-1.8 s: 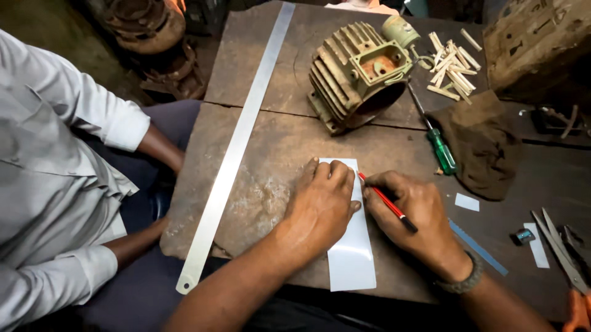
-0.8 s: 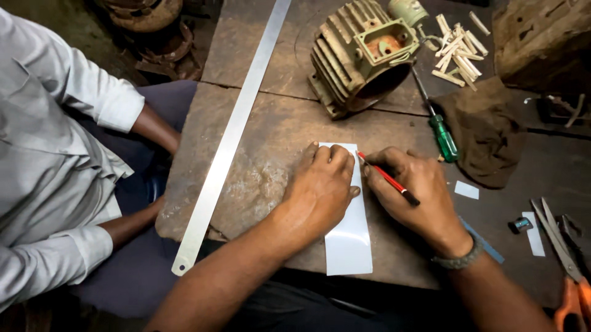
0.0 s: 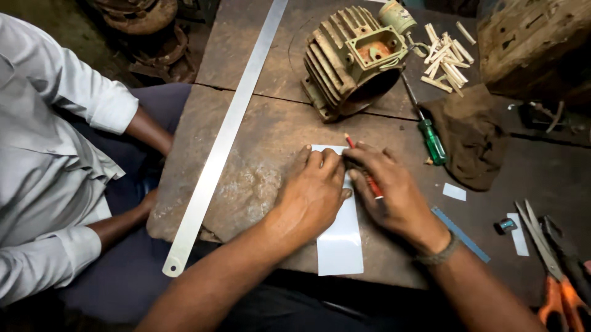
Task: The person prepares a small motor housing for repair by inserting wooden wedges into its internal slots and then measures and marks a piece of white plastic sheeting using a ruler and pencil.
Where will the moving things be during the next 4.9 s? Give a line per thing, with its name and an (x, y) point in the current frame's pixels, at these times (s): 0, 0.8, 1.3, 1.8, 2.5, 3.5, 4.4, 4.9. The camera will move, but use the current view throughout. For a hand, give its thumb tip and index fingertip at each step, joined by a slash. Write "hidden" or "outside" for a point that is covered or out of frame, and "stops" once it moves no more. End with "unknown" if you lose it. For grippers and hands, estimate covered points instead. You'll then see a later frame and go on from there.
large white plastic sheet: (340, 218) (308, 204) (297, 202) (289, 201) (295, 200) (295, 200) (298, 200) (299, 202)
long steel ruler: (228, 132) (228, 132) (228, 132) (220, 119) (232, 143) (298, 155) stops
red pencil: (364, 169) (413, 166) (352, 260) (335, 261) (337, 254) (343, 253) (340, 246) (357, 253)
left hand: (348, 194)/(336, 166) (313, 216)/(299, 183) (308, 212)/(287, 183) (198, 237)/(167, 233) (217, 255)/(228, 263) (278, 218)/(269, 184) (291, 194)/(282, 165) (292, 195)/(281, 165)
right hand: (353, 173)/(349, 150) (405, 163)/(410, 141) (336, 242)/(333, 225) (320, 248)/(317, 231) (322, 243)/(322, 227) (315, 260)/(327, 222) (309, 266)/(331, 218) (352, 274)/(348, 234)

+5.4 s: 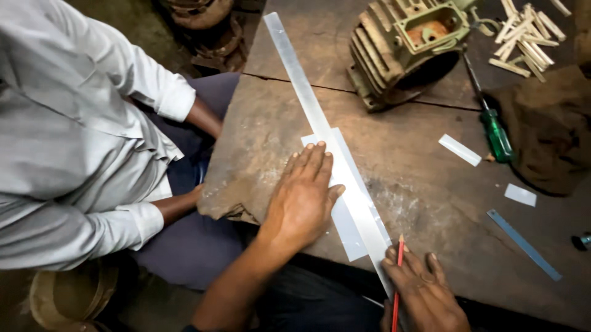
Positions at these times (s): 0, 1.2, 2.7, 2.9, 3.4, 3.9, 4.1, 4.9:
long steel ruler: (336, 164) (342, 159) stops
right hand: (397, 287)/(389, 260) (384, 300)/(392, 272) (385, 298)/(394, 268) (386, 299)/(392, 268) (387, 299)/(395, 266) (385, 302)/(394, 271) stops

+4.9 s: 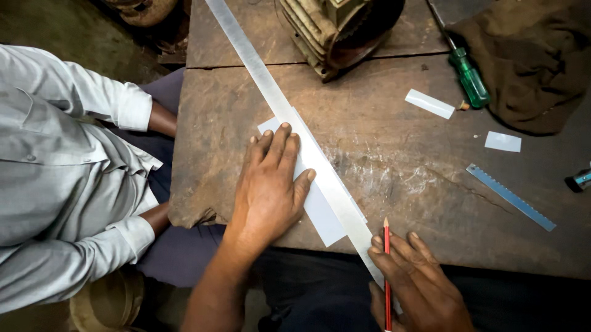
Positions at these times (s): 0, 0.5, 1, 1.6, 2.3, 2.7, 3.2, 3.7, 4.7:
red pencil: (387, 275) (383, 271) (386, 240) (282, 134) (282, 138) (283, 130) (379, 243) (357, 204) (340, 189)
left hand: (311, 173)/(292, 134) (335, 197)/(287, 134) (334, 206)/(284, 132) (335, 207)/(286, 133) (337, 207)/(288, 134) (335, 205)/(288, 134) (336, 198)/(288, 130) (336, 201)/(289, 129) (342, 200)/(291, 130)
right hand: (374, 282)/(374, 251) (371, 281)/(373, 249) (386, 232)/(375, 208) (299, 132)/(296, 116) (304, 142)/(302, 122) (301, 136)/(295, 116) (383, 252)/(365, 224) (359, 210)/(343, 183) (358, 185)/(342, 157)

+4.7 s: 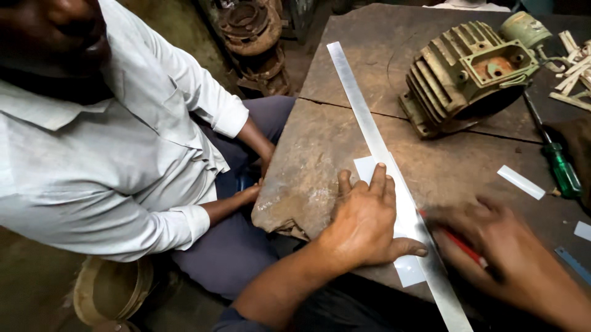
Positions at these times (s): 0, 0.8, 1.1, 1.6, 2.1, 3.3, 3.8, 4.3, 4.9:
large white plastic sheet: (399, 221) (399, 221) (399, 221) (399, 221) (399, 221) (399, 221) (395, 221) (392, 224) (383, 259)
long steel ruler: (395, 186) (391, 179) (388, 178) (389, 177) (389, 177) (427, 200) (421, 188) stops
red pencil: (455, 241) (527, 239) (513, 241) (497, 222) stops
left hand: (422, 254)/(383, 177) (418, 252)/(382, 174) (418, 252)/(379, 173) (417, 253)/(381, 175) (418, 253)/(382, 177) (414, 253)/(384, 182) (409, 229)/(383, 186) (394, 212)/(373, 185) (404, 285)/(409, 257)
right hand: (440, 244)/(427, 214) (485, 265)/(517, 224) (485, 260)/(518, 215) (472, 265)/(522, 233) (435, 301)/(448, 284) (408, 282)/(424, 262) (394, 303)/(413, 269) (413, 288)/(413, 267) (412, 285)/(422, 272)

